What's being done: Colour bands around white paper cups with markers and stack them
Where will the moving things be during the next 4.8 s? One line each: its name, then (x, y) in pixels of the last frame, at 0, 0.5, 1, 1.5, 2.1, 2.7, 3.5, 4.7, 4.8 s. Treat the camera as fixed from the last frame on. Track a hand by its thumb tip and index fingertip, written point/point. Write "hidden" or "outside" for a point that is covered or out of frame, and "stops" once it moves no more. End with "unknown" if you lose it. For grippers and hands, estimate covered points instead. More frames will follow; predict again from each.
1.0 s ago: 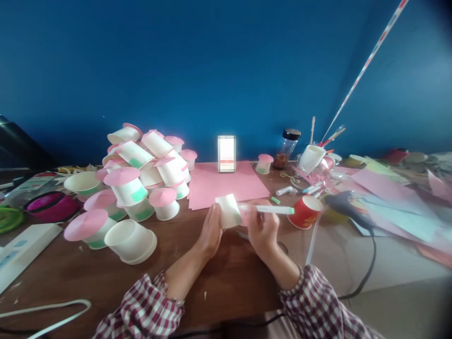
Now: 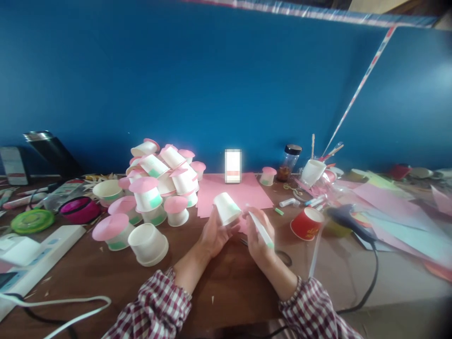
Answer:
white marker with green end: (261, 229) (252, 233) (262, 215) (261, 220) (257, 222) (258, 218) (260, 218) (265, 228) (264, 228)
right hand: (250, 219)/(246, 211) (242, 223)/(237, 215) (247, 214)/(246, 217) (246, 220)/(244, 221) (243, 222)/(241, 226) (245, 220)/(243, 223) (247, 219)/(244, 221) (248, 226)/(248, 226) (248, 226)/(247, 228)

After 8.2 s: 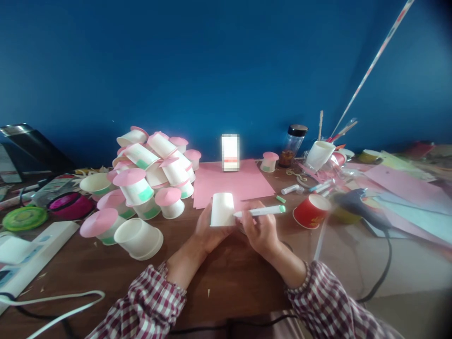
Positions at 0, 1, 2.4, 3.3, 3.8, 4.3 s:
white paper cup with green band: (222, 209) (216, 204) (218, 206) (217, 242) (180, 229) (167, 230)
plain white paper cup: (137, 237) (137, 237) (137, 237) (137, 237) (137, 237) (137, 256)
left hand: (235, 214)/(230, 206) (202, 193)/(217, 193) (211, 198)/(216, 199) (220, 246)/(216, 223) (156, 254)/(102, 241) (150, 263)/(118, 248)
right hand: (245, 213)/(242, 213) (281, 203)/(281, 202) (266, 257)/(265, 256) (227, 256)/(227, 228) (182, 245)/(184, 218) (176, 244)/(175, 223)

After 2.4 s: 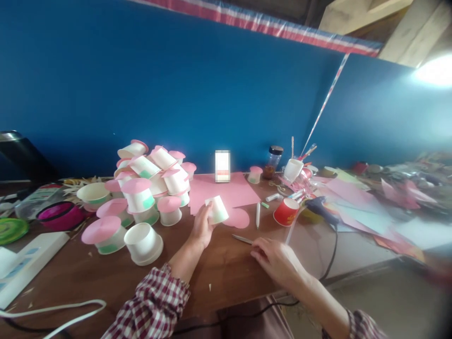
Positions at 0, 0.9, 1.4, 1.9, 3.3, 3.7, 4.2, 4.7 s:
white paper cup with green band: (217, 210) (219, 237) (182, 233) (170, 234) (140, 238) stops
white marker with green end: (258, 215) (258, 215) (258, 215) (258, 215) (258, 215) (258, 215) (251, 217) (257, 203)
plain white paper cup: (143, 243) (143, 243) (143, 243) (143, 259) (170, 238) stops
left hand: (212, 204)/(214, 205) (221, 241)/(217, 223) (163, 254)/(117, 242) (156, 263)/(125, 251) (197, 273)/(193, 254) (244, 255)/(251, 245) (249, 220)/(253, 214) (243, 216)/(247, 211)
right hand: (256, 251)/(255, 251) (226, 251)/(225, 227) (183, 248)/(186, 223) (178, 247)/(177, 227) (272, 251)/(264, 242) (289, 231)/(282, 223) (256, 213)/(256, 216) (263, 206)/(258, 200)

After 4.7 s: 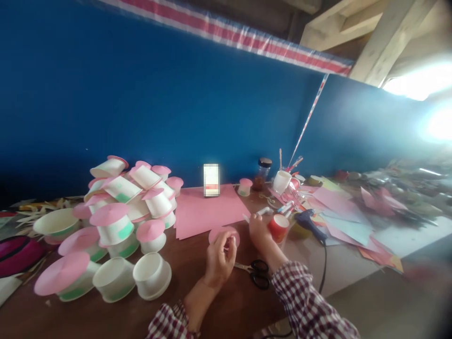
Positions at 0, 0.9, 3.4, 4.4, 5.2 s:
white marker with green end: (248, 220) (238, 245) hidden hidden hidden
left hand: (234, 241)/(237, 234) (227, 229)/(229, 229) (243, 237)/(244, 239) stops
right hand: (254, 223)/(249, 217) (245, 253)/(240, 256) (288, 203)/(288, 205) (286, 201)/(285, 205) (286, 204)/(285, 199)

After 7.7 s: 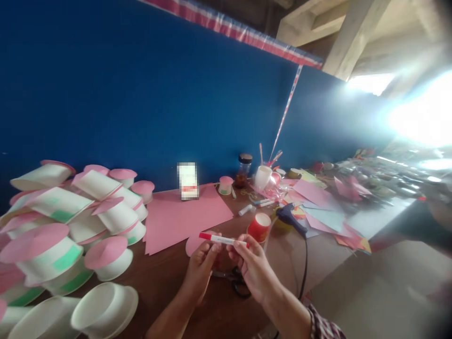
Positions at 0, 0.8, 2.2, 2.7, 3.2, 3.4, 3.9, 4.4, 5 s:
white marker with red end: (223, 240) (220, 248) (220, 262) (220, 261) (215, 253) (213, 253) (220, 232) (161, 262) (187, 252)
red marker cap: (206, 235) (222, 237) hidden hidden hidden hidden hidden hidden hidden
plain white paper cup: (102, 310) (102, 310) (102, 310) (102, 310) (102, 310) (102, 310) (102, 310) (134, 292) (170, 279)
left hand: (218, 245)/(222, 241) (220, 249)/(224, 265) (224, 249)/(229, 247) (226, 250)/(229, 250) (213, 244)/(218, 239) (208, 242)/(213, 236) (180, 301)/(186, 288) (134, 316)/(110, 300) (127, 318)/(131, 296)
right hand: (237, 241)/(241, 242) (220, 240)/(213, 246) unknown

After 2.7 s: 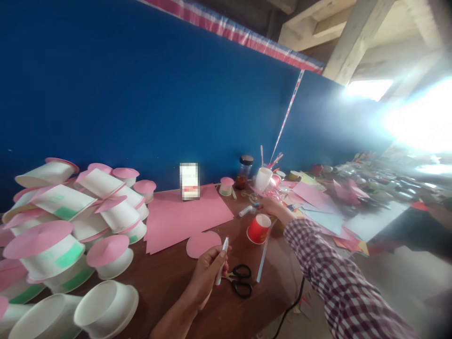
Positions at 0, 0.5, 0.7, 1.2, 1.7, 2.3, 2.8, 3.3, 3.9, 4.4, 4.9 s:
white marker with red end: (222, 261) (217, 252) (214, 252) (222, 232) (165, 260) (190, 250) (200, 242) (202, 241) (192, 245) (213, 226) (224, 217)
plain white paper cup: (105, 308) (105, 308) (105, 308) (105, 308) (133, 293) (167, 284) (174, 273) (177, 274) (179, 270) (198, 251) (199, 240)
short stack of white paper cups: hidden hidden hidden hidden hidden (141, 320) (134, 318) (127, 310) (96, 322) stops
left hand: (228, 250)/(230, 250) (214, 244)/(219, 239) (209, 242)/(214, 236) (183, 298)/(188, 286) (136, 313)/(113, 297) (130, 314)/(134, 293) (129, 320)/(122, 296) (97, 333)/(95, 311) (145, 329)/(152, 295) (207, 270)/(196, 237) (196, 246)/(195, 230)

